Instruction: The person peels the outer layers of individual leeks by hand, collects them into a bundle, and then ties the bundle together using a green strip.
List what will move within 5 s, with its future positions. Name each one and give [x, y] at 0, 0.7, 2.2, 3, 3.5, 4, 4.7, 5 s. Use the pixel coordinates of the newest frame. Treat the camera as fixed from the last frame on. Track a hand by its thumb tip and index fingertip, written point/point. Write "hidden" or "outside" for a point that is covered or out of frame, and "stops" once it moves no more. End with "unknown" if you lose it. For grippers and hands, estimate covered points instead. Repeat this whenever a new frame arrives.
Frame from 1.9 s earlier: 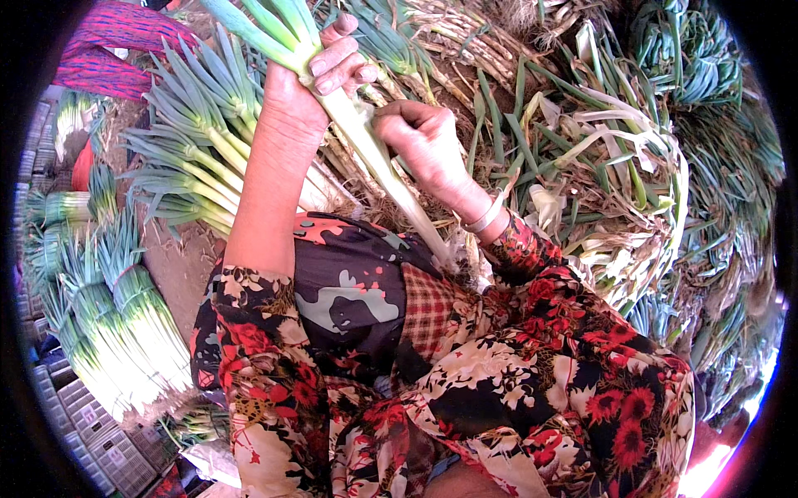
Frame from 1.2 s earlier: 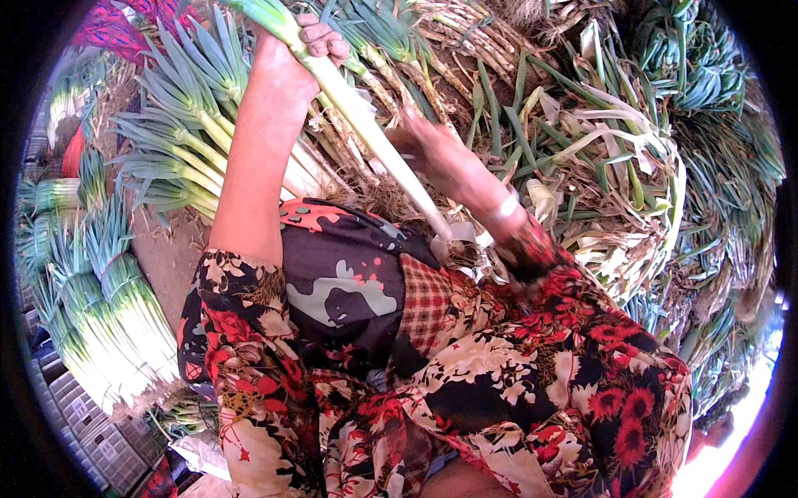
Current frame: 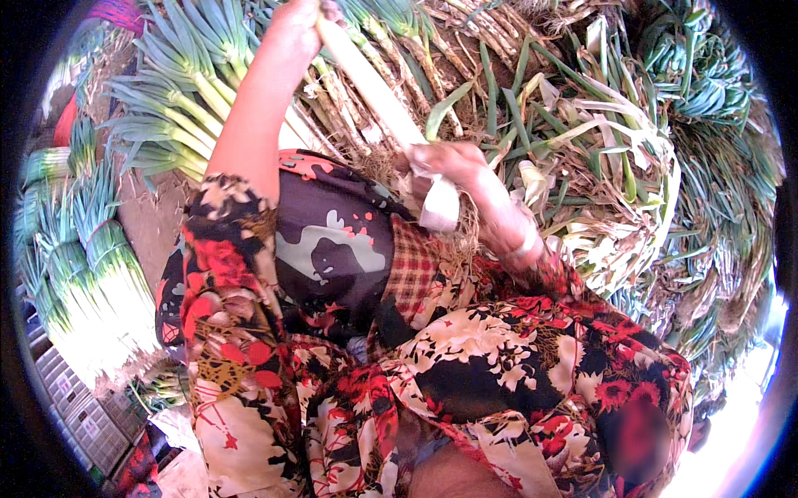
leek with white stalk and green leaves: [349, 62] [333, 56] hidden [227, 173] [215, 169] [206, 172] hidden hidden
slender leek with a bent leaf: hidden hidden hidden hidden [411, 48] [384, 49] [379, 76] [389, 91]
right hand: [427, 158]/[411, 167] [529, 310]/[519, 312] [445, 136]/[444, 143] [436, 179]/[439, 178] [415, 109]/[422, 105] [428, 118]/[412, 131] [455, 214]/[440, 219] [386, 52]/[392, 38]

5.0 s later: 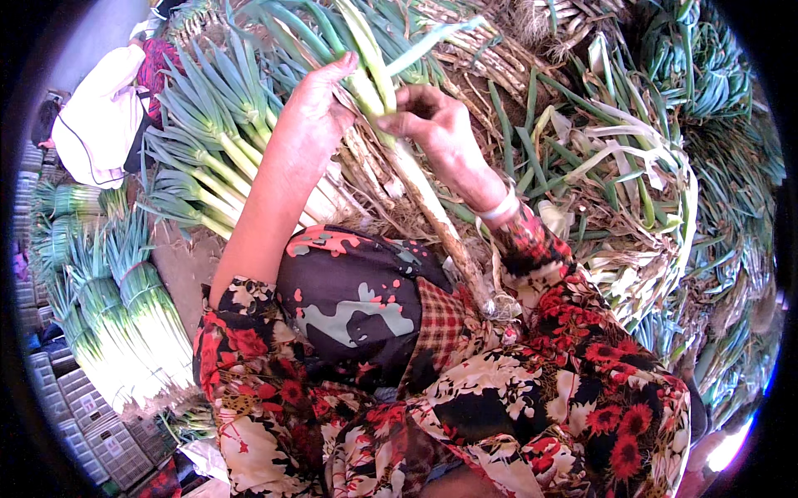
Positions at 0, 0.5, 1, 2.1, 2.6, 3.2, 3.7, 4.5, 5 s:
slender leek with a bent leaf: [399, 152] [381, 165] [374, 147] [373, 153] [370, 156] [362, 145] [362, 150] [371, 151] [370, 153]
left hand: [351, 51]/[362, 52] [332, 63]/[339, 63] [317, 63]/[329, 62] [334, 66]/[353, 68] [294, 75]/[305, 75] [350, 89]/[353, 94] [352, 89]/[349, 94] [358, 85]/[352, 87] [357, 85]/[353, 87]
right hand: [387, 123]/[392, 105] [373, 148]/[377, 141] [448, 196]/[450, 175] [382, 168]/[405, 172] [487, 257]/[491, 247] [404, 217]/[402, 213] [447, 199]/[440, 214] [408, 182]/[405, 178] [400, 173]/[395, 172]

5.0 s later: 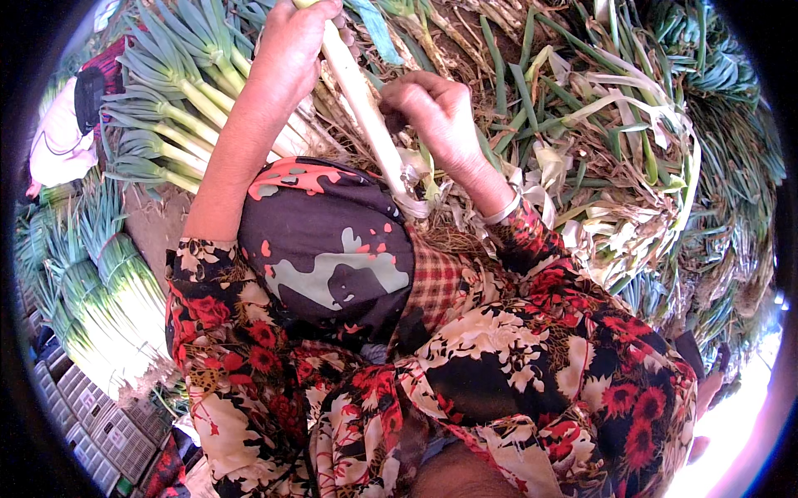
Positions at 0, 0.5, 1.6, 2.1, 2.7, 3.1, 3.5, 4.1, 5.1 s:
slender leek with a bent leaf: [350, 81] [345, 83] [381, 8] [353, 7] [290, 42] [193, 132] [222, 178] [214, 172] [209, 173]
thick leek with broad green leaves: hidden hidden hidden hidden hidden hidden hidden [354, 31] [378, 23]
left hand: [338, 2]/[333, 5] [321, 1]/[323, 4] outside outside [175, 18]/[202, 5] [64, 103]/[73, 96] [183, 154]/[176, 158] [188, 167]/[177, 172] [196, 153]/[172, 170]
right hand: [387, 96]/[381, 97] [450, 115]/[457, 139] [479, 153]/[471, 138] [501, 147]/[497, 117] [487, 170]/[457, 179] [283, 161]/[285, 155] [262, 219]/[278, 204] [306, 154]/[308, 134] [440, 100]/[435, 104]

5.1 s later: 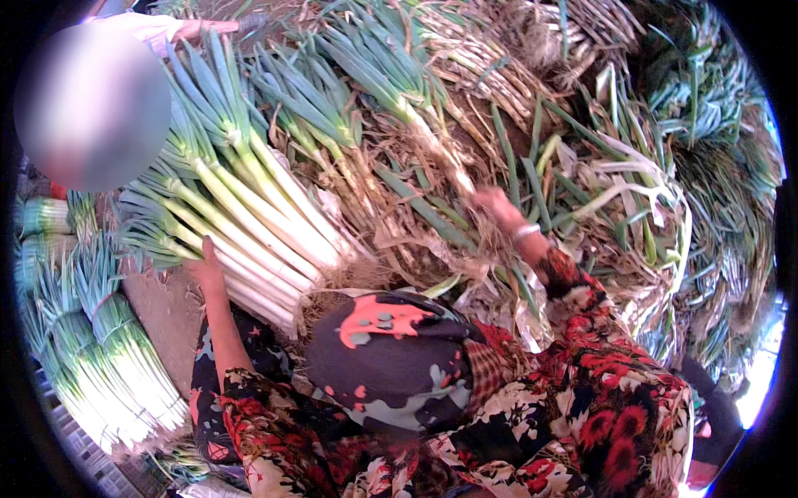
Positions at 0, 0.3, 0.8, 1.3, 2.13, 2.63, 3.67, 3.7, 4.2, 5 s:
thick leek with broad green leaves: [418, 124] [479, 189] [468, 200] [377, 175] [402, 185] [414, 196] [392, 196] [406, 195] [404, 208] [381, 198]
left hand: [212, 234]/[184, 246] [288, 173]/[259, 166] [459, 65]/[434, 59] [292, 45]/[306, 57] [367, 32]/[373, 31] [373, 14]/[407, 6] [306, 43]/[320, 48] [319, 39]/[340, 48] [305, 56]/[329, 71] [238, 51]/[280, 24]
right hand: [468, 204]/[461, 205] [509, 305]/[512, 289] [501, 248]/[492, 204] [500, 303]/[502, 276] [434, 269]/[459, 253] [464, 230]/[452, 235] [537, 255]/[539, 244] [521, 237]/[514, 225] [546, 205]/[539, 234] [523, 309]/[510, 287]

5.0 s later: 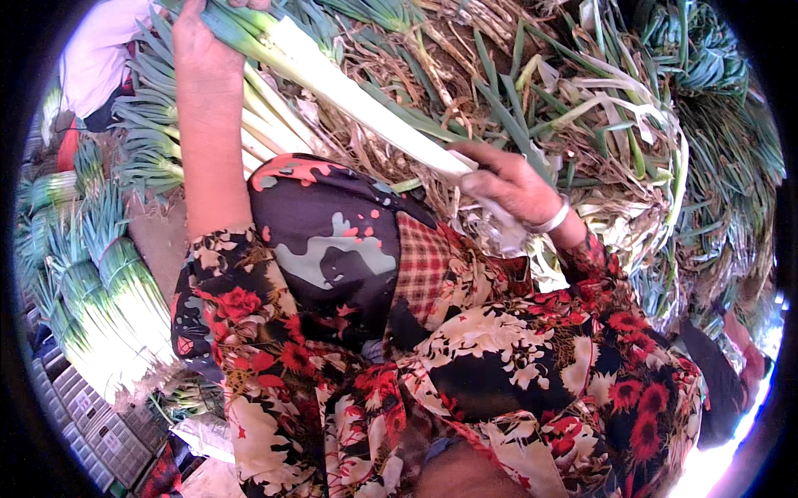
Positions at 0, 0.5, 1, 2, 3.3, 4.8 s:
thick leek with broad green leaves: [330, 85] [324, 86] [333, 54] [341, 48] [358, 85] [314, 72]
left hand: outside outside outside outside outside outside/[216, 14]
right hand: [472, 182]/[462, 165] [432, 163]/[427, 158] [360, 87]/[372, 65] [497, 92]/[484, 88] [423, 173]/[413, 176] [452, 178]/[446, 162]

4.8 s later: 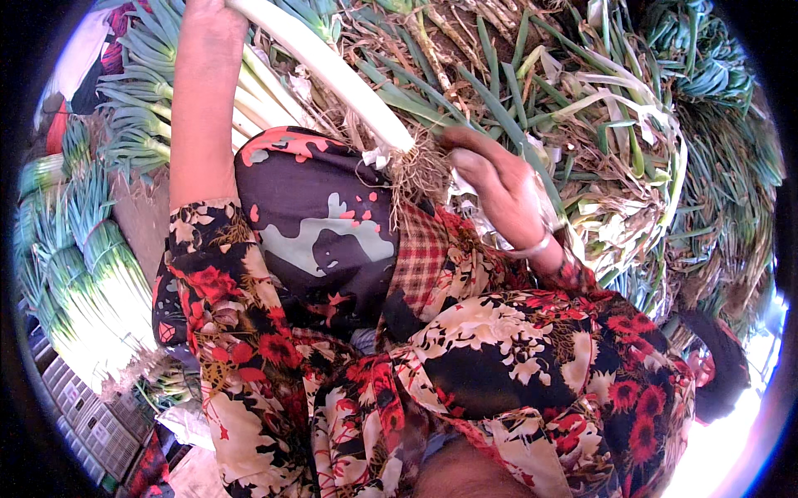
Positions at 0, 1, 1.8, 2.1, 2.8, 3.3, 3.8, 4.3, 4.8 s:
thick leek with broad green leaves: [305, 47] [284, 57] [294, 56] [283, 45] [304, 68] [295, 60] [299, 64] [305, 61] [311, 58]
right hand: [452, 164]/[444, 146] [391, 136]/[390, 123] [354, 109]/[351, 101] [361, 104]/[366, 107] [491, 145]/[488, 130] [413, 140]/[417, 126] [414, 134]/[426, 136] [414, 137]/[401, 146] [458, 145]/[452, 136]

